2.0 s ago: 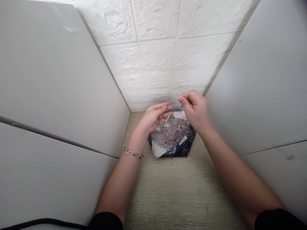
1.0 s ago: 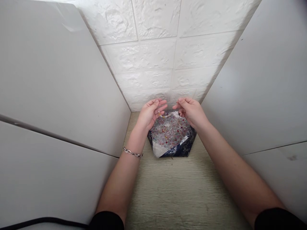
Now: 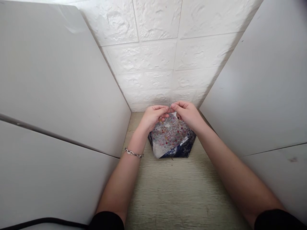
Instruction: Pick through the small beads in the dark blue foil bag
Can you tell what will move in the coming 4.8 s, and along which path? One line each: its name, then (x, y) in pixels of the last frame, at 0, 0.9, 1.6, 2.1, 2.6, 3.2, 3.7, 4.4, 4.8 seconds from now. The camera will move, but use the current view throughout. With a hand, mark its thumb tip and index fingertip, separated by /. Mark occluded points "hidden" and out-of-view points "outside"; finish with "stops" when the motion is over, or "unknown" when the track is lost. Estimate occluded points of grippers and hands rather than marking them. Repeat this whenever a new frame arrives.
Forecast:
left hand: (170, 109)/(171, 109) (172, 109)/(170, 112) (165, 104)/(164, 106) (165, 104)/(164, 106) (168, 107)/(166, 110) (173, 111)/(172, 114) (173, 112)/(173, 114) (172, 111)/(170, 114) (171, 110)/(170, 113)
right hand: (171, 105)/(171, 110) (173, 106)/(170, 109) (170, 137)/(167, 138) (169, 132)/(169, 135) (170, 109)/(171, 112) (173, 105)/(174, 107) (173, 105)/(173, 108) (171, 106)/(172, 109) (170, 108)/(170, 109)

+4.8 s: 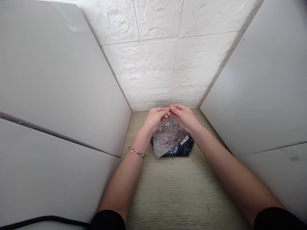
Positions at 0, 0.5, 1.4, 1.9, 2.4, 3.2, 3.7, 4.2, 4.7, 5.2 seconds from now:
string of small colored beads: (165, 120) (165, 120) (167, 117) (167, 113) (166, 117) (164, 118) (161, 117) stops
left hand: (171, 109)/(170, 112) (172, 108)/(171, 111) (162, 102)/(162, 104) (156, 100)/(157, 101) (169, 107)/(169, 107) (171, 107)/(170, 110) (166, 105)/(165, 108) stops
right hand: (170, 107)/(170, 108) (172, 105)/(172, 108) (177, 100)/(178, 104) (178, 99)/(180, 103) (171, 105)/(171, 108) (172, 107)/(170, 109) (168, 122)/(165, 124) (168, 124)/(167, 127) (164, 125)/(162, 126) (160, 126)/(159, 127)

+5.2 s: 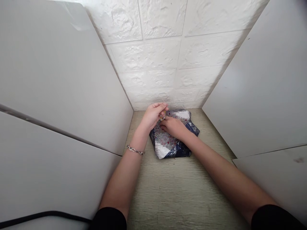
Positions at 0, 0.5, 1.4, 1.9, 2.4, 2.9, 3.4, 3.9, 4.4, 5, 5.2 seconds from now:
left hand: (168, 104)/(167, 107) (168, 104)/(167, 107) (172, 109)/(172, 112) (173, 109)/(172, 112) (173, 109)/(171, 113) (171, 107)/(172, 109) (174, 109)/(173, 111) (175, 110)/(174, 113) (172, 107)/(171, 111) (170, 106)/(169, 109) (168, 106)/(168, 109)
right hand: (162, 126)/(160, 126) (161, 125)/(160, 127) (174, 106)/(173, 105) (174, 106)/(174, 106) (172, 109)/(172, 108) (173, 106)/(173, 108) (171, 107)/(171, 111) (173, 106)/(173, 109) (171, 120)/(169, 123) (172, 127)/(171, 130) (173, 128)/(172, 131)

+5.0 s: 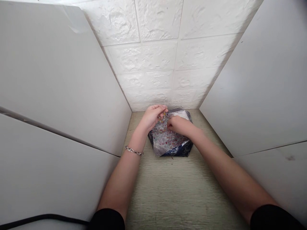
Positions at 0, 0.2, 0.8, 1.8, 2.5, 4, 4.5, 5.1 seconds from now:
string of small colored beads: (162, 117) (161, 118) (161, 118) (163, 120) (162, 119) (163, 119) (165, 118) (169, 114)
left hand: (167, 107)/(167, 110) (165, 107)/(165, 109) (165, 107)/(165, 110) (171, 110)/(169, 114) (170, 110)/(169, 113) (170, 109)/(170, 112) (171, 109)/(173, 110) (170, 104)/(171, 104)
right hand: (170, 128)/(169, 130) (171, 128)/(170, 131) (170, 125)/(169, 127) (171, 107)/(171, 107) (170, 106)/(171, 107) (169, 106)/(168, 109) (172, 106)/(170, 109) (175, 102)/(171, 105)

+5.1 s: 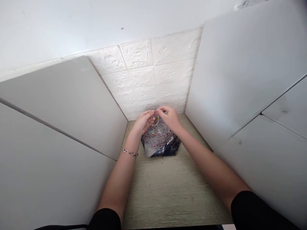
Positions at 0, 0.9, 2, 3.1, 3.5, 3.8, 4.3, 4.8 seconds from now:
string of small colored beads: (155, 120) (154, 123) (154, 119) (153, 123) (150, 121) stops
left hand: (156, 112)/(157, 112) (155, 114)/(155, 116) (152, 113)/(152, 114) (158, 117)/(158, 119) (153, 113)/(153, 114) stops
right hand: (159, 110)/(156, 113) (155, 114)/(156, 117) (158, 111)/(157, 112) (156, 115)/(156, 117) (163, 124)/(162, 126) (174, 127)/(172, 127) (173, 129)/(171, 130) (171, 127)/(169, 128)

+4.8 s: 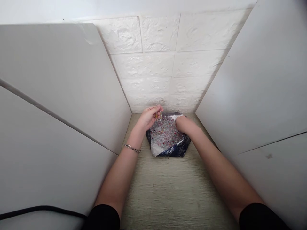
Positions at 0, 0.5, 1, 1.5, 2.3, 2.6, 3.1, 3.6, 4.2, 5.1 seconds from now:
left hand: (162, 106)/(162, 109) (166, 112)/(166, 115) (165, 108)/(165, 110) (163, 106)/(163, 107) (164, 107)/(164, 109) (165, 108)/(164, 109) (164, 107)/(164, 110) (159, 109)/(159, 111) (165, 117)/(163, 119) (166, 116)/(164, 120)
right hand: (179, 125)/(176, 126) (175, 115)/(174, 121) (180, 127)/(176, 128) (177, 133)/(175, 135) (170, 127)/(172, 130) (170, 132)/(166, 132) (165, 136)/(164, 138) (165, 136)/(164, 138) (170, 111)/(170, 111) (171, 112)/(170, 112)

